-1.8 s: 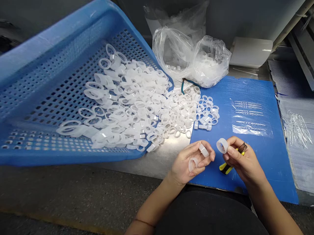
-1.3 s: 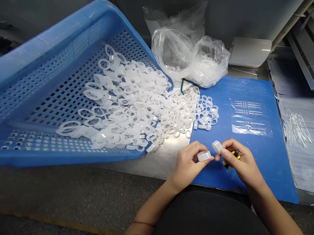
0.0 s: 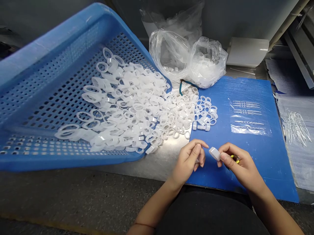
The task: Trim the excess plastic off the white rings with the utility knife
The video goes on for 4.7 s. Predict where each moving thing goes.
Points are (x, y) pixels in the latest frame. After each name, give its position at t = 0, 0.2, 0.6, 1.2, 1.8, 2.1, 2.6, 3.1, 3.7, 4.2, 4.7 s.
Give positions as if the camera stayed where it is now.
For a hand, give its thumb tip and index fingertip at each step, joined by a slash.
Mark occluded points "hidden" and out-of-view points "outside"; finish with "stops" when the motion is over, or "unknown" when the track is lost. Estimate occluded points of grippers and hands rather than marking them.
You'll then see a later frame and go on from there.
yellow utility knife: (235, 159) (233, 161) (234, 159) (229, 159) (229, 159) (223, 164) (225, 159) (229, 163) (232, 164) (231, 164) (229, 163)
handful of white plastic rings: (198, 159) (198, 159) (196, 161) (197, 163) (195, 161) (195, 158) hidden hidden (193, 161) stops
white plastic ring: (215, 153) (215, 162) (213, 160) (210, 160) (212, 158) (210, 153) (214, 156) (214, 159) (212, 157) (211, 156) (210, 158)
left hand: (202, 144)/(208, 150) (211, 158)/(216, 155) (216, 164)/(211, 162) (216, 161)/(212, 162) (214, 157)/(214, 158) (212, 156)/(214, 148) (212, 161)/(215, 152) (212, 163)/(214, 158) (210, 158)/(212, 155) (209, 155)/(211, 153) (210, 159)/(211, 158)
right hand: (218, 152)/(218, 163) (216, 154)/(222, 167) (217, 151)/(216, 164) (213, 153)/(217, 165) (216, 148)/(216, 162) (213, 150)/(211, 149) (214, 154)/(212, 153) (212, 158)/(212, 156) (211, 160)/(213, 161) (211, 160)/(211, 160) (210, 162)/(211, 163)

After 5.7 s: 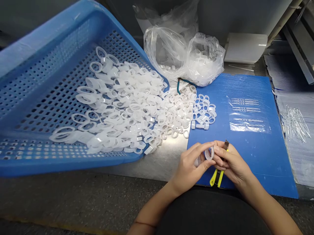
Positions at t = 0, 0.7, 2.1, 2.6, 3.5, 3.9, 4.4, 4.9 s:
yellow utility knife: (220, 166) (219, 164) (225, 163) (229, 159) (217, 158) (214, 158) (212, 155) (219, 151)
handful of white plastic rings: (198, 161) (197, 159) (197, 160) (197, 162) (191, 158) stops
white plastic ring: (209, 153) (207, 151) (209, 159) (213, 158) (204, 150) stops
left hand: (216, 161)/(215, 145) (210, 153)/(212, 144) (220, 165)/(209, 156) (217, 165)/(214, 147) (207, 153)/(207, 141) (208, 155)/(208, 146) stops
right hand: (213, 146)/(216, 156) (210, 146)/(211, 154) (209, 159)/(203, 155) (213, 156)/(206, 153) (213, 161)/(208, 165) (212, 160)/(207, 164) (212, 157)/(207, 159) (215, 151)/(213, 150)

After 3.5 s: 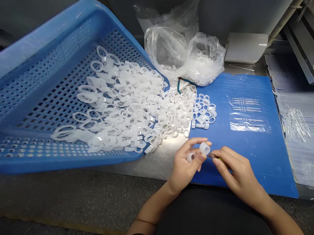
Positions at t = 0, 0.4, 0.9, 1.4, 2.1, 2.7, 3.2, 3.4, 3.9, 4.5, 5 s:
yellow utility knife: (217, 157) (214, 157) (212, 154) (219, 150) (233, 134) (224, 162) (225, 164) (224, 163) (225, 161) (224, 156) (225, 155)
white plastic ring: (207, 125) (207, 125) (207, 125) (207, 125) (207, 124) (206, 152) (207, 154) (207, 154) (208, 155) (213, 160) (212, 158)
left hand: (207, 152)/(207, 141) (209, 154)/(208, 145) (208, 153)/(207, 145) (209, 152)/(209, 145) (201, 141)/(198, 150) (213, 159)/(212, 145) (215, 161)/(213, 147) (213, 159)/(211, 149) (211, 157)/(214, 149) (212, 160)/(220, 156) (212, 158)/(219, 154)
right hand: (214, 160)/(208, 164) (212, 159)/(207, 163) (212, 157)/(207, 158) (215, 150)/(213, 149) (208, 127)/(209, 126) (208, 150)/(211, 160) (212, 150)/(211, 161) (212, 150)/(211, 157) (210, 151)/(207, 157) (212, 159)/(209, 162) (213, 157)/(208, 159)

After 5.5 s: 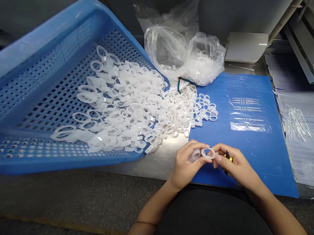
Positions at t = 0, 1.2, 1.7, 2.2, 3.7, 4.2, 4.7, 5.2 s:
yellow utility knife: (228, 159) (228, 158) (228, 157) (220, 166) (219, 156) (225, 151) (240, 128) (231, 153)
handful of white plastic rings: (195, 155) (197, 153) (196, 151) (196, 153) (193, 153) (195, 149) (195, 150) (197, 148)
white plastic ring: (208, 153) (209, 151) (211, 148) (208, 151) (205, 150) (204, 149) hidden hidden
white plastic ring: (213, 117) (213, 117) (213, 117) (213, 117) (213, 117) (213, 117) (213, 118) (209, 145)
left hand: (214, 158)/(210, 150) (214, 156)/(210, 143) (209, 151)/(208, 148) (215, 157)/(211, 149) (207, 154)/(209, 147) (204, 150)/(207, 144) (201, 138)/(200, 143) (211, 147)/(208, 141)
right hand: (212, 155)/(210, 161) (210, 152)/(210, 155) (210, 153)/(210, 160) (210, 157)/(208, 164) (212, 154)/(212, 160) (210, 148)/(215, 152) (215, 123)/(213, 121) (216, 150)/(209, 150)

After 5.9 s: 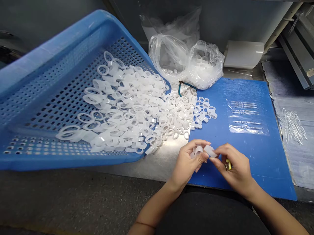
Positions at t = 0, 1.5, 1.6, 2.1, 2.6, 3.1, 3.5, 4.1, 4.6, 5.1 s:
yellow utility knife: (229, 165) (229, 160) (229, 160) (229, 160) (229, 158) (230, 160) (230, 163) (224, 166) stops
handful of white plastic rings: (197, 151) (199, 160) (200, 160) (197, 157) (199, 159) (197, 152) (198, 153) (196, 154) stops
left hand: (211, 152)/(209, 145) (211, 159)/(215, 154) (212, 161)/(216, 154) (211, 159)/(213, 153) (213, 160)/(214, 154) (207, 154)/(206, 150) (206, 156)/(206, 150) (209, 157)/(209, 151) (210, 157)/(211, 151) (208, 157)/(209, 151)
right hand: (212, 155)/(211, 157) (215, 155)/(209, 155) (215, 155)/(209, 156) (213, 158)/(208, 159) (217, 160)/(210, 159) (215, 159)/(210, 159) (211, 159)/(212, 165) (213, 154)/(211, 161) (213, 150)/(211, 156) (212, 152)/(211, 156)

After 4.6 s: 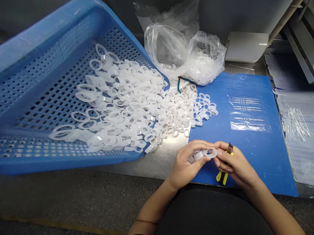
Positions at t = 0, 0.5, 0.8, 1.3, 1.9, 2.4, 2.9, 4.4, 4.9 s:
yellow utility knife: (226, 165) (224, 167) (225, 163) (229, 161) (227, 160) (219, 159) (216, 158) (233, 172) (237, 161)
handful of white plastic rings: (197, 156) (196, 154) (196, 150) (198, 152) (197, 153) (194, 151) hidden (199, 155) (199, 118)
white plastic ring: (210, 153) (210, 154) (210, 151) (209, 150) (207, 150) (204, 148) hidden (206, 145) hidden
left hand: (212, 156)/(213, 150) (209, 156)/(210, 150) (206, 149)/(210, 143) (208, 149)/(211, 143) (214, 156)/(211, 145) (204, 150)/(206, 143) unknown
right hand: (215, 149)/(213, 155) (214, 151)/(213, 155) (211, 154)/(214, 158) (213, 153)/(211, 160) (212, 154)/(210, 161) (212, 157)/(211, 166) (211, 158)/(209, 165) (215, 168)/(204, 166) (226, 154)/(218, 160)

